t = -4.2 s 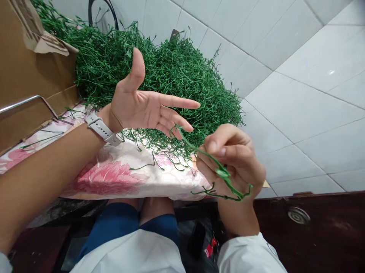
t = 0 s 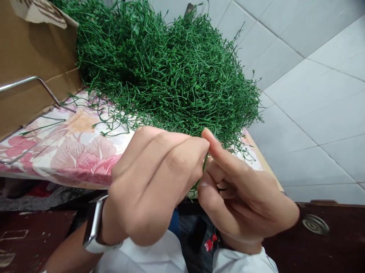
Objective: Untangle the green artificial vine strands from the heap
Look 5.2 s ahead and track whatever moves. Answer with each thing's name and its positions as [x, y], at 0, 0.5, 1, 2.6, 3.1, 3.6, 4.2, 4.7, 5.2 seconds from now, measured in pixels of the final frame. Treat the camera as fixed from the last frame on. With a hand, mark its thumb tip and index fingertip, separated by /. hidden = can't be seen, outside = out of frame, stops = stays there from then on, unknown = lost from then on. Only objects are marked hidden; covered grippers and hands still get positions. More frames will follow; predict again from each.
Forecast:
green artificial vine strand: [201, 176] [203, 195] [214, 228] hidden [211, 235] outside hidden hidden hidden
left hand: [204, 159]/[203, 168] [203, 158]/[205, 176] [220, 170]/[215, 181] [238, 176]/[227, 183] [225, 181]/[239, 182] [162, 154]/[157, 159] [168, 171]/[166, 147] [117, 49]/[120, 41] [148, 16]/[146, 15]
right hand: [204, 177]/[211, 126] [199, 189]/[204, 134] [216, 204]/[230, 155] unknown

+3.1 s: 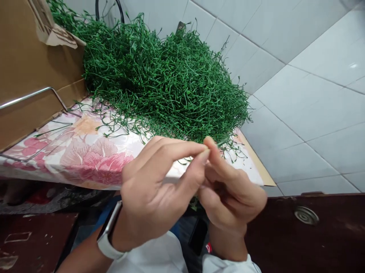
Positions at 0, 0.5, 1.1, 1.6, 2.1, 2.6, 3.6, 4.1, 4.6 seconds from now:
green artificial vine strand: [194, 203] outside hidden hidden hidden hidden hidden hidden hidden
tangled bunch of green vine strands: hidden hidden hidden hidden hidden [113, 34] hidden hidden outside
left hand: [201, 159]/[208, 156] [158, 150]/[154, 155] [164, 167]/[162, 146] [119, 65]/[121, 58] [143, 37]/[142, 35] [121, 38]/[122, 27] unknown
right hand: [186, 189]/[199, 141] outside/[302, 129] [189, 161]/[183, 160] [171, 176]/[165, 179] [174, 176]/[169, 182] stops

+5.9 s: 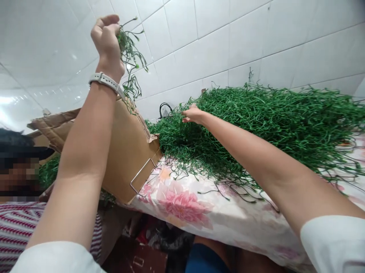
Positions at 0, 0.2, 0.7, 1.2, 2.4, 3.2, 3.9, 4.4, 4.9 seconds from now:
tangled bunch of green vine strands: [129, 57] [144, 66] [185, 142] [188, 177] [200, 181] [215, 196] [209, 191] [211, 193] [212, 194]
green artificial vine strand: hidden hidden hidden hidden hidden [230, 195] [260, 184] hidden hidden
green artificial vine strand: hidden hidden hidden hidden hidden hidden hidden [220, 197] [268, 194]
left hand: [114, 35]/[108, 17] [132, 42]/[131, 31] [172, 126]/[173, 121] [179, 173]/[181, 169] [199, 188]/[200, 181] [218, 202]/[209, 195] [206, 197]/[204, 198] [210, 201]/[208, 199] [209, 198]/[207, 202]
right hand: [177, 112]/[180, 112] [177, 109]/[180, 108] [223, 172]/[205, 166] [229, 190]/[228, 174] [224, 178]/[224, 174] [230, 178]/[235, 185] [263, 166]/[262, 175] [221, 183]/[221, 183] [266, 177]/[275, 191]

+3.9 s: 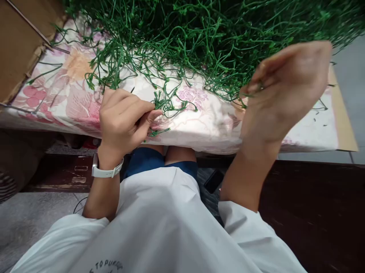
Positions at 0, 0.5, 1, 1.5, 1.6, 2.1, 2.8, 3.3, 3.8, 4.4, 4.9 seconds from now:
tangled bunch of green vine strands: [164, 105] [166, 108] [168, 109] [167, 105] [167, 102] [169, 101] [174, 103] [165, 102] [166, 98] [167, 102] [164, 104]
green artificial vine strand: hidden [182, 113] [257, 108] hidden hidden hidden hidden hidden hidden hidden hidden
green artificial vine strand: hidden hidden hidden hidden hidden [186, 102] [203, 102] [252, 96] hidden hidden hidden
left hand: [158, 114]/[154, 116] [163, 120]/[159, 117] [162, 115]/[157, 120] [162, 112]/[157, 115] [162, 111]/[157, 113] [163, 109]/[157, 113] [165, 111]/[160, 115] [156, 107]/[154, 115] [160, 107]/[155, 113] [157, 108]/[154, 118] [147, 108]/[157, 113]
right hand: [308, 45]/[269, 74] [196, 87]/[192, 89] [293, 74]/[273, 103] [226, 80]/[222, 72] [202, 93]/[201, 88] [191, 95]/[196, 94] [217, 91]/[233, 94] [287, 80]/[273, 96] [213, 101]/[219, 90] [213, 115]/[239, 123] [218, 98]/[240, 60]

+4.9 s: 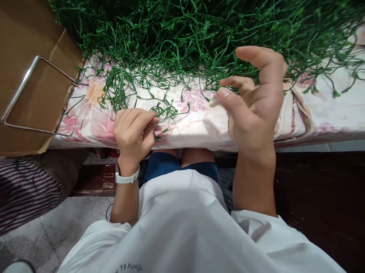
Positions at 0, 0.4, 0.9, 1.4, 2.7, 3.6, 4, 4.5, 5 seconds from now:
tangled bunch of green vine strands: [165, 111] [168, 114] [172, 115] [169, 115] [169, 116] [154, 114] [152, 120] [148, 126] [170, 121]
green artificial vine strand: hidden hidden hidden hidden [189, 125] [258, 93] hidden hidden hidden
left hand: [152, 118]/[160, 121] [155, 118]/[160, 119] [160, 120]/[161, 124] [158, 121]/[161, 127] [159, 121]/[164, 123] [147, 115]/[151, 119] [142, 110]/[146, 112] [138, 112]/[145, 115] [158, 119]/[160, 118]
right hand: [214, 98]/[231, 57] [186, 130]/[188, 134] [198, 107]/[228, 125] [212, 99]/[241, 122] [191, 128]/[180, 126] [205, 119]/[202, 101] [214, 96]/[212, 83] [169, 121]/[166, 127] [193, 114]/[192, 119]

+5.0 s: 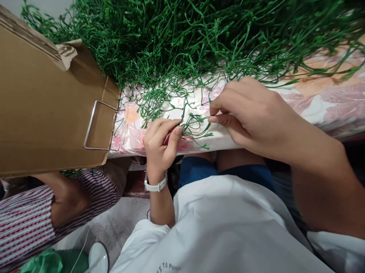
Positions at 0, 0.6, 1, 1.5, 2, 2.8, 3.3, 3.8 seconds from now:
tangled bunch of green vine strands: [193, 127] [192, 132] [190, 130] [194, 133] [195, 131] [194, 137] [193, 136] [181, 121]
left hand: [181, 127]/[183, 125] [180, 127]/[181, 128] [179, 125]/[180, 126] [184, 125]/[186, 126] [190, 126]/[189, 126] [187, 128]/[194, 129] [177, 130]/[189, 131] [150, 124]/[161, 119]
right hand: [218, 115]/[216, 121] [206, 137]/[205, 128] [207, 125]/[190, 114] [203, 128]/[195, 127] [199, 130]/[195, 129] [201, 139]/[211, 139] [201, 137]/[215, 140] [218, 130]/[234, 139]

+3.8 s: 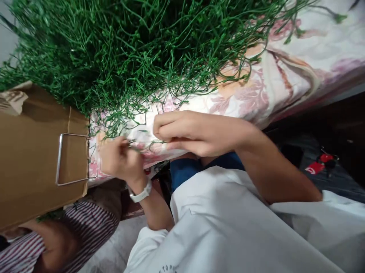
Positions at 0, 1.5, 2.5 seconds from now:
tangled bunch of green vine strands: [140, 143] [153, 145] [154, 150]
left hand: [118, 149]/[126, 143] [140, 138]/[147, 140] [148, 143]/[151, 146]
right hand: [166, 145]/[179, 150] [164, 139]/[170, 147] [155, 148]/[161, 144]

